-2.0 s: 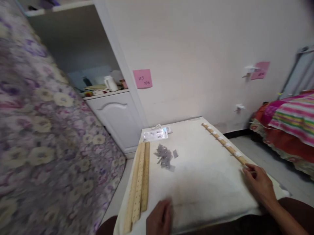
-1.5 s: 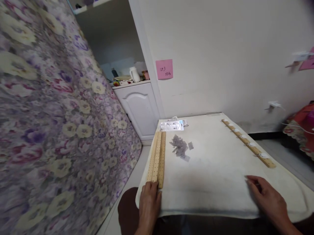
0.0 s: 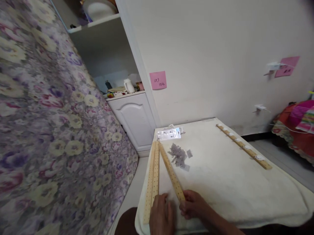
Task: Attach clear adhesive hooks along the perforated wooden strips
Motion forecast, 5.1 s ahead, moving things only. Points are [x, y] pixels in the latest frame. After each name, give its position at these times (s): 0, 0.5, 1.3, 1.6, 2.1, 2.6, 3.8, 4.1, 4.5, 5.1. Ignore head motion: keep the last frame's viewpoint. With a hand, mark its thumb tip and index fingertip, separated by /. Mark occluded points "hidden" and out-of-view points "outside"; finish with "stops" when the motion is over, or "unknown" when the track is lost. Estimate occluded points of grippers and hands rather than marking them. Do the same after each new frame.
perforated wooden strip: [170, 170] [215, 203] [216, 190] [216, 190] [214, 191] [214, 191] [218, 191] stops
clear adhesive hook: [189, 153] [189, 153] [189, 153] [189, 153] [189, 153] [191, 155] [174, 197] [173, 195] [175, 193] [188, 200]
left hand: [170, 203]/[169, 197] [171, 196]/[165, 184] [172, 194]/[168, 184] [172, 194]/[169, 184] [171, 195]/[168, 186] [171, 195]/[169, 187] [174, 197]/[173, 196] [171, 196]/[171, 194] [173, 194]/[172, 191] [186, 200]/[187, 193]
right hand: [180, 206]/[180, 202] [265, 217]/[255, 218] [262, 198]/[255, 188] [267, 201]/[256, 188] [206, 162]/[205, 161] [194, 156]/[195, 158] [209, 194]/[206, 183] [210, 192]/[208, 187] [207, 188]/[205, 181] [189, 199]/[186, 191]

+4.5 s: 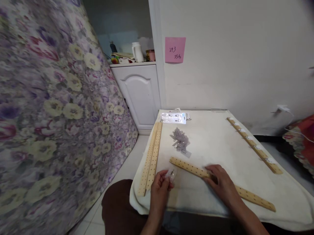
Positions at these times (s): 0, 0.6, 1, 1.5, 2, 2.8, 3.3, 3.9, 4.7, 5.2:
clear adhesive hook: [171, 174] [184, 183] [186, 180] [178, 169] [174, 160] [174, 161] [174, 160] stops
left hand: [171, 176]/[169, 172] [184, 184]/[185, 177] [185, 188]/[183, 176] [179, 174]/[176, 168] [173, 167]/[172, 159] [172, 166]/[172, 160] [174, 180]/[178, 166] stops
right hand: [206, 177]/[204, 170] [186, 184]/[184, 176] [187, 181]/[185, 174] [184, 168]/[179, 163] [179, 156]/[174, 153] stops

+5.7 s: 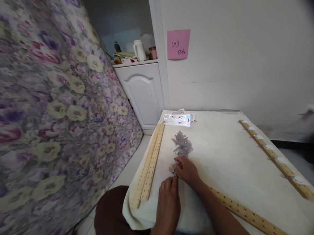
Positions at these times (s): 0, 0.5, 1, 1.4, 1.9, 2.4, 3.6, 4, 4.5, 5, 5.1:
perforated wooden strip: [221, 198] [221, 198] [221, 198] [225, 200] [202, 194] [193, 189] stops
clear adhesive hook: [173, 168] [173, 167] [166, 157] stops
clear adhesive hook: hidden hidden [188, 161] [188, 161] [188, 161] [188, 161] [174, 166] stops
left hand: [172, 192]/[177, 175] [172, 193]/[177, 175] [172, 196]/[178, 180] [172, 194]/[178, 183] [172, 194]/[178, 184] [172, 194]/[178, 185] [169, 185]/[172, 171] stops
right hand: [177, 166]/[175, 160] [177, 165]/[175, 159] [188, 173]/[185, 168] [215, 199]/[212, 190] [194, 194]/[194, 188] [190, 164]/[191, 159] [178, 162]/[174, 163] stops

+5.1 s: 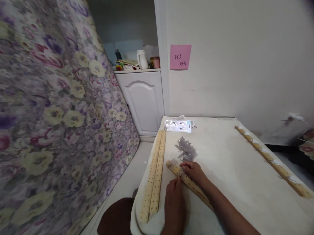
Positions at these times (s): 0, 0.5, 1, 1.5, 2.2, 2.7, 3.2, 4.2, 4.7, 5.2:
clear adhesive hook: hidden hidden hidden hidden hidden hidden [190, 156] [190, 156] [193, 157] [206, 169]
left hand: [178, 193]/[179, 178] [177, 192]/[179, 178] [177, 192]/[179, 177] [177, 193]/[179, 178] [177, 193]/[180, 177] [177, 193]/[180, 178] [177, 192]/[181, 184] [179, 193]/[183, 189] stops
right hand: [184, 168]/[180, 168] [184, 167]/[180, 168] [184, 167]/[180, 168] [184, 167]/[180, 167] [182, 169]/[180, 167] [183, 169]/[180, 164] [195, 164]/[193, 163] [197, 155]/[195, 156] [195, 159]/[196, 158] [207, 164]/[204, 164]

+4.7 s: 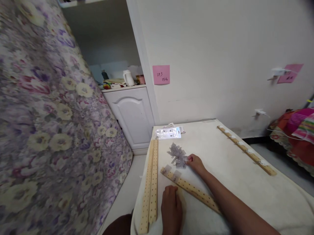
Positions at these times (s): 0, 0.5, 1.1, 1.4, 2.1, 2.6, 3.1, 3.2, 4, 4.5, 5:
clear adhesive hook: [185, 161] [197, 169] [196, 192] [193, 190] [187, 181] [186, 181] [186, 181] [186, 181] [186, 181] [188, 181] [185, 175]
left hand: [176, 195]/[179, 192] [177, 196]/[180, 192] [191, 192]/[193, 197] [190, 194]/[189, 194] [183, 206]/[185, 189] stops
right hand: [187, 162]/[188, 161] [197, 165]/[195, 165] [192, 183]/[193, 182] [194, 186]/[193, 185] [190, 179]/[188, 179] [190, 179]/[189, 179] [191, 179]/[189, 179] [191, 180]/[189, 179] [188, 182]/[189, 180] [188, 182]/[188, 178] [202, 191]/[202, 186]

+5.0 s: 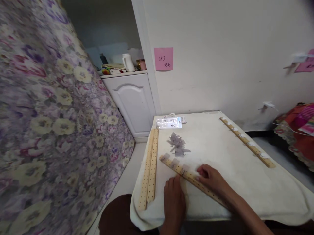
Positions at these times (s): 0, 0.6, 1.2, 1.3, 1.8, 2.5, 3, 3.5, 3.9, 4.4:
clear adhesive hook: [187, 151] [187, 151] [187, 151] [187, 151] [190, 150] [194, 173] [192, 172] stops
left hand: [178, 189]/[180, 177] [178, 188]/[181, 179] [178, 190]/[181, 180] [178, 190]/[181, 180] [178, 190]/[182, 180] [179, 188]/[183, 181] [180, 189]/[184, 180] [183, 190]/[187, 176] stops
right hand: [198, 178]/[197, 173] [198, 184]/[199, 182] [195, 170]/[195, 169] [196, 161]/[194, 160] [194, 151]/[194, 153] [198, 167]/[194, 169] [193, 168]/[193, 170] stops

